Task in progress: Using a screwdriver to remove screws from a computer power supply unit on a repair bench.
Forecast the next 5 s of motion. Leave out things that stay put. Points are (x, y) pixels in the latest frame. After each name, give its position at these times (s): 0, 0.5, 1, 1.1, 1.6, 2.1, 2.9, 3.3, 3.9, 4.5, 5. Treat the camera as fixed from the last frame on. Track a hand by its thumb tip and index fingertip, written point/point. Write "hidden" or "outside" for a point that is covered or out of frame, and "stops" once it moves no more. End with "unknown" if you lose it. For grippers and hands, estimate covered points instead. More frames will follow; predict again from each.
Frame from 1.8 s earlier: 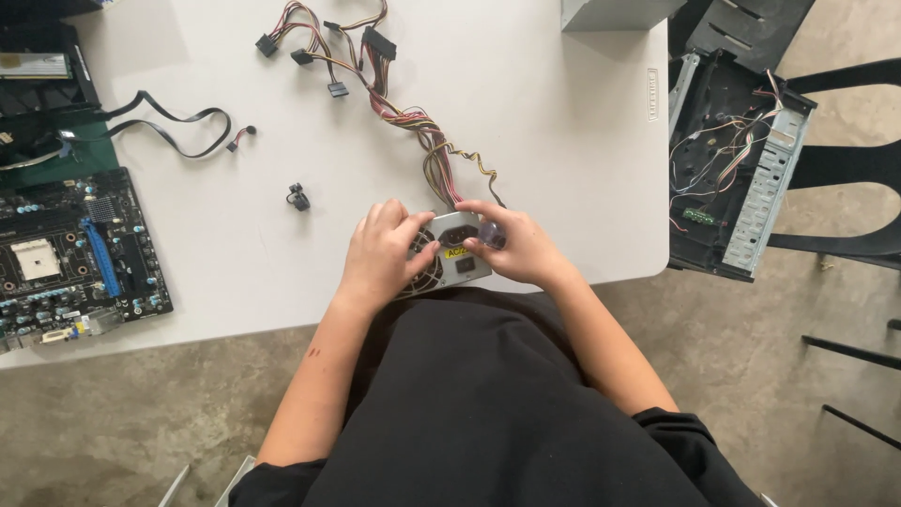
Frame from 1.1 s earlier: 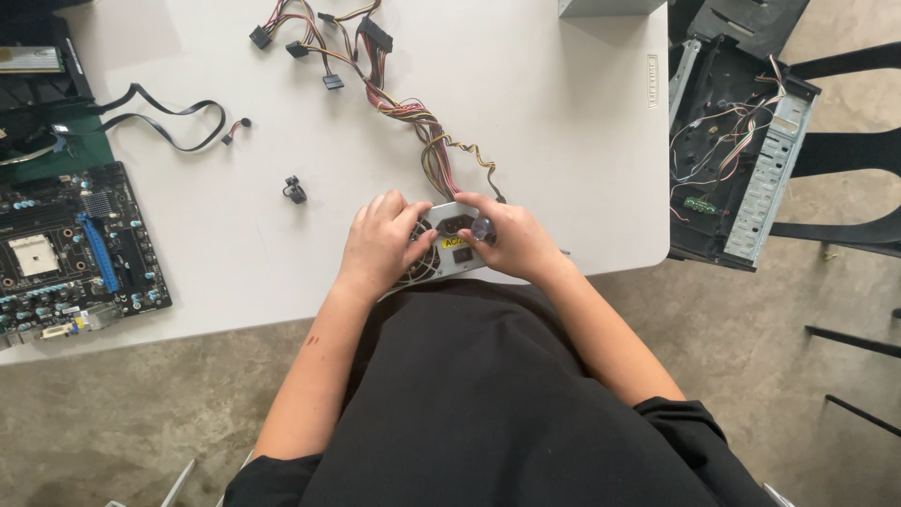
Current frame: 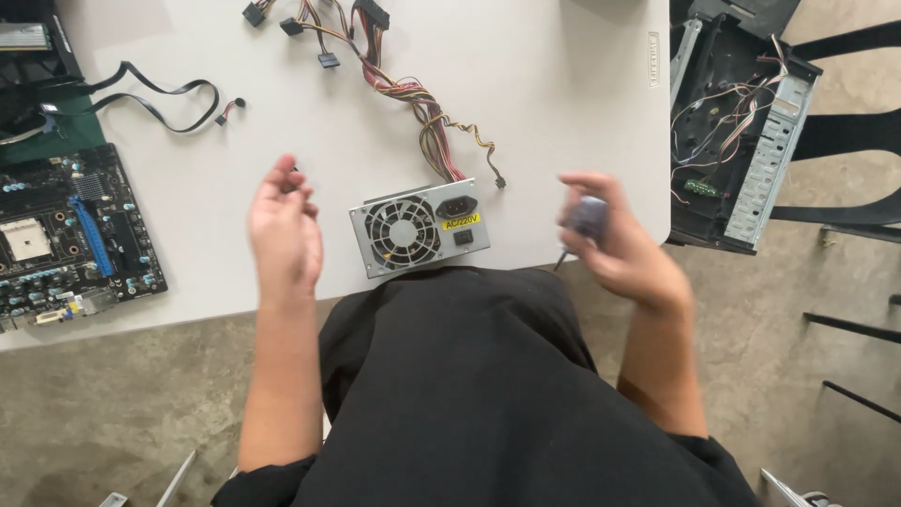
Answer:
grey power supply unit with cables: (420, 230) (420, 230) (420, 230) (420, 230) (420, 230) (420, 230) (426, 229) (424, 229) (418, 264) stops
long screwdriver with dark translucent handle: (581, 225) (778, 287) (707, 285) (697, 286) (650, 293) (624, 293) (563, 254) (497, 268) (479, 215) (502, 229) (503, 240)
left hand: (302, 196)/(290, 159) (347, 196)/(364, 187) (422, 223)/(433, 210) (431, 226)/(440, 211) (409, 242)/(418, 225) (405, 257)/(416, 237) (449, 231)/(442, 204) (450, 230)/(441, 202) (492, 267)/(449, 204) (500, 247)/(485, 201) (441, 241)/(466, 189)
right hand: (561, 242)/(562, 185) outside (866, 336)/(892, 286) (856, 335)/(879, 288) (802, 352)/(826, 307) (754, 339)/(791, 300) (576, 266)/(631, 230) (472, 293)/(524, 247) (423, 257)/(509, 193) (433, 232)/(552, 217) (456, 220)/(561, 227)

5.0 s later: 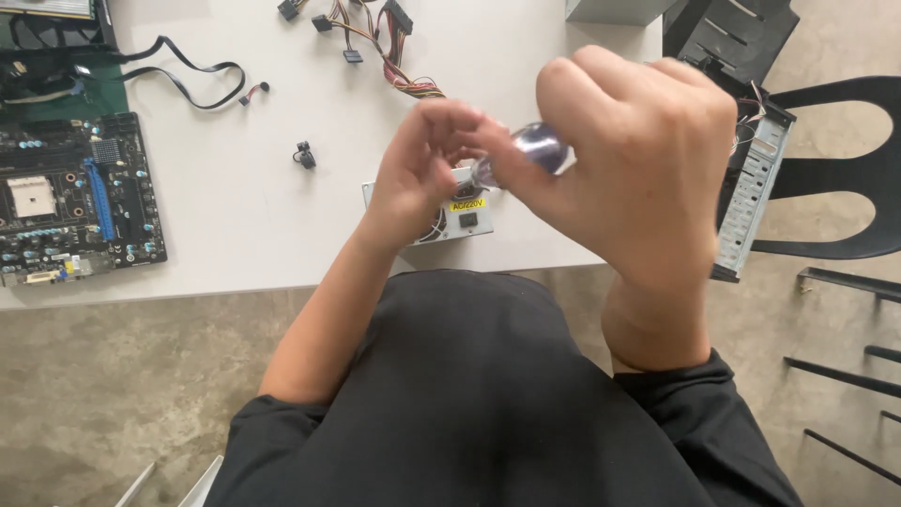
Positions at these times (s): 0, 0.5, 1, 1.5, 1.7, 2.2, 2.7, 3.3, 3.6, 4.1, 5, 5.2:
long screwdriver with dark translucent handle: (517, 156) (490, 176) (496, 162) (524, 156) (517, 151) (492, 180) (482, 158) (472, 185) (471, 165) (466, 143) (505, 119) (492, 126)
left hand: (458, 168)/(482, 130) (469, 146)/(501, 116) (490, 175)/(497, 132) (517, 208)/(492, 142) (505, 177)/(499, 136) (492, 196)/(487, 146) (465, 185)/(471, 139) (478, 196)/(479, 161) (469, 185)/(464, 182) (455, 198)/(466, 181) (454, 246)/(451, 163) (453, 247)/(445, 173)
right hand: (476, 135)/(569, 146) (480, 189)/(493, 159) (518, 178)/(491, 145) (466, 131)/(599, 154) (479, 161)/(536, 113) (442, 164)/(518, 170) (504, 165)/(470, 149) (472, 182)/(453, 155) (463, 182)/(462, 135) (413, 167)/(411, 153) (475, 81)/(481, 108) (484, 137)/(453, 131)

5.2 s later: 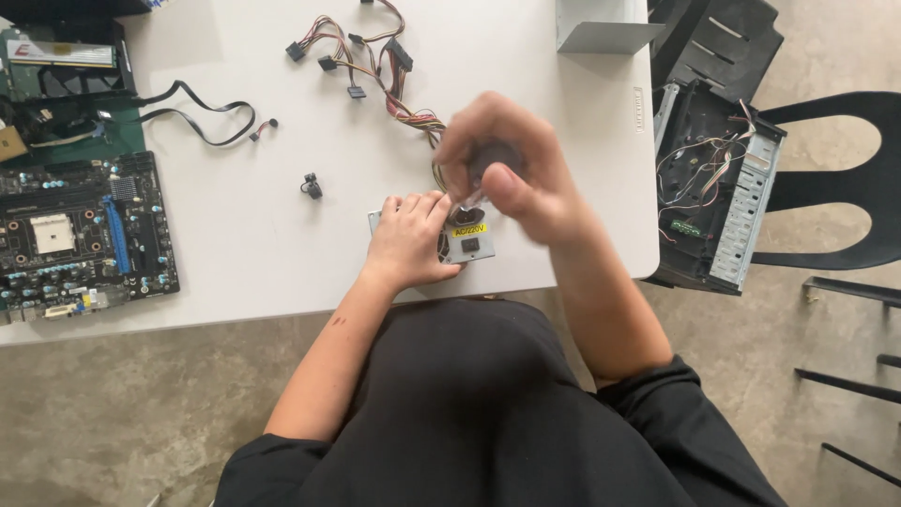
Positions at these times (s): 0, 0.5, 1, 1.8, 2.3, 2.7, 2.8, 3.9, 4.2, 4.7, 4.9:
long screwdriver with dark translucent handle: (489, 168) (463, 155) (500, 169) (563, 167) (584, 187) (543, 210) (531, 209) (517, 200) (505, 169) (398, 244) (418, 257)
left hand: (456, 269)/(446, 199) (458, 264)/(441, 217) (457, 269)/(445, 200) (463, 260)/(446, 220) (457, 266)/(447, 223) (460, 266)/(442, 204) (459, 265)/(446, 205) (456, 265)/(441, 214) (456, 267)/(443, 212) (462, 256)/(437, 198) (463, 257)/(441, 195)
right hand: (482, 180)/(453, 171) (421, 183)/(443, 182) (469, 182)/(454, 172) (601, 93)/(600, 95) (628, 122)/(629, 127) (552, 164)/(552, 167) (536, 168)/(534, 169) (508, 186)/(513, 221) (492, 137)/(480, 184) (379, 257)/(358, 257) (407, 311)/(397, 299)

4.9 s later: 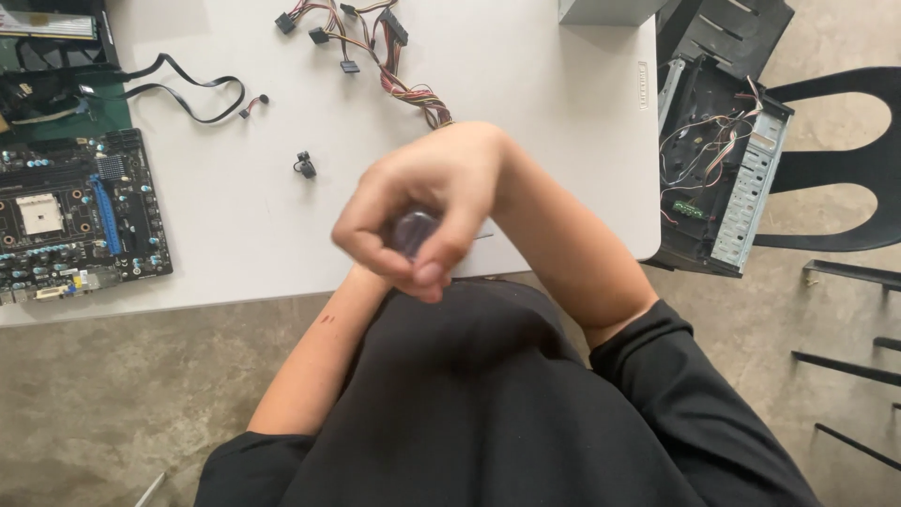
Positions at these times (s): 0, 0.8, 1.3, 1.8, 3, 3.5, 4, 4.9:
grey power supply unit with cables: (434, 215) (446, 221) (442, 220) (439, 220) (439, 227) (438, 200) (425, 193) (419, 195)
long screwdriver with dark translucent handle: (414, 232) (426, 184) (430, 215) (435, 135) (643, 141) (649, 200) (545, 177) (481, 209)
left hand: (462, 238)/(440, 174) (463, 247)/(451, 205) (467, 248)/(446, 180) (460, 251)/(442, 189) (455, 210)/(437, 190) (449, 230)/(445, 203) (444, 244)/(447, 232) (400, 221)/(388, 217)
right hand: (402, 288)/(393, 277) (409, 217)/(402, 208) (393, 259)/(415, 239) (388, 139)/(385, 139) (715, 60)/(677, 78) (653, 148)/(638, 159) (540, 191)/(540, 154) (456, 205)/(463, 198)

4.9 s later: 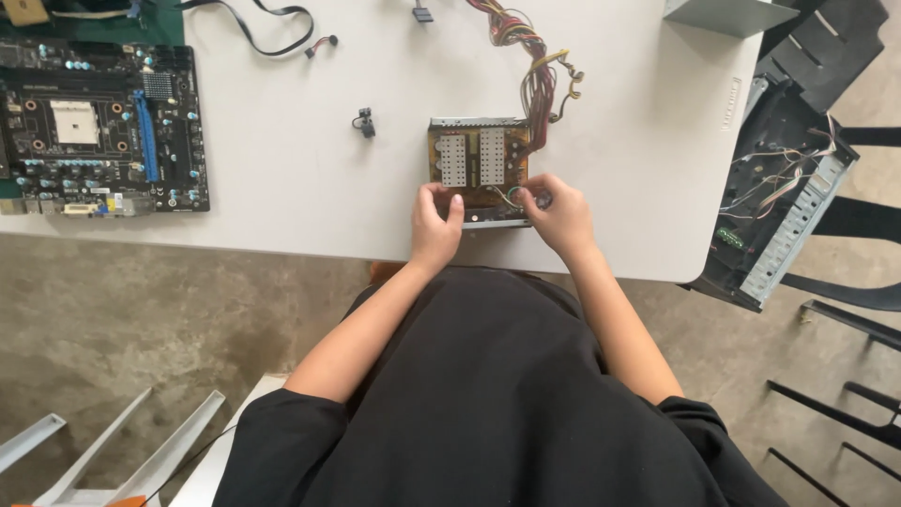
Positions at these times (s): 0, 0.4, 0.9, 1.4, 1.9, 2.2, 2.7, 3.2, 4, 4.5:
long screwdriver with dark translucent handle: (542, 200) (544, 198) (544, 197) (538, 196) (538, 196) (533, 199) (533, 199) (519, 179) (515, 183) (510, 183)
left hand: (456, 196)/(442, 189) (457, 195)/(444, 187) (459, 195)/(440, 177) (460, 201)/(445, 179) (460, 201)/(442, 180) (458, 200)/(439, 180) (456, 200)/(434, 176) (447, 173)/(438, 167) (449, 177)/(438, 168) (355, 162)/(355, 145)
right hand: (517, 191)/(524, 184) (527, 185)/(529, 188) (526, 186)/(527, 186) (512, 195)/(513, 185) (514, 191)/(511, 180) (511, 192)/(508, 180) (510, 192)/(508, 180) (498, 175)/(504, 166) stops

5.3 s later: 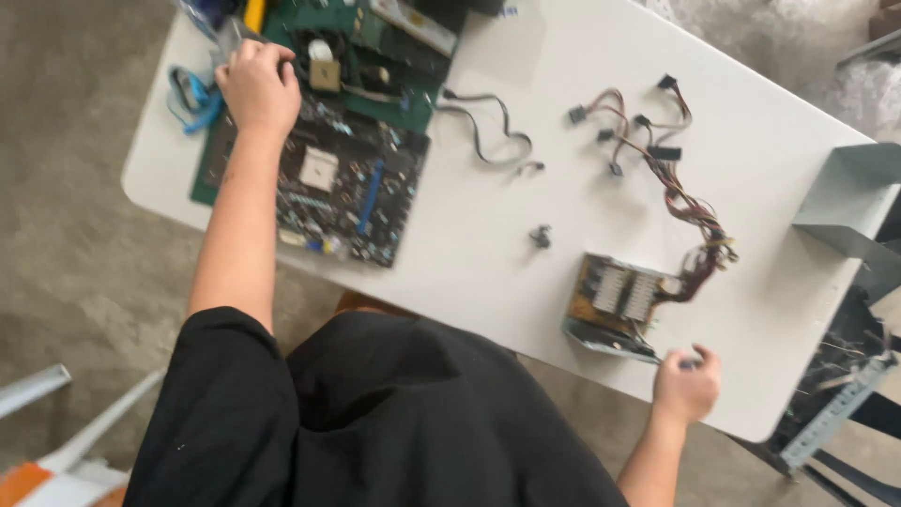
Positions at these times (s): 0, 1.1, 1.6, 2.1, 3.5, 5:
long screwdriver with dark translucent handle: (688, 363) (548, 324) (550, 327) (552, 326) (545, 335) (789, 493)
left hand: (288, 61)/(295, 54) outside outside outside (480, 214)/(481, 211) (637, 357)/(636, 351)
right hand: (685, 350)/(694, 346) (549, 318)/(543, 327) (551, 320)/(547, 327) (553, 318)/(547, 324) (543, 318)/(542, 326) outside

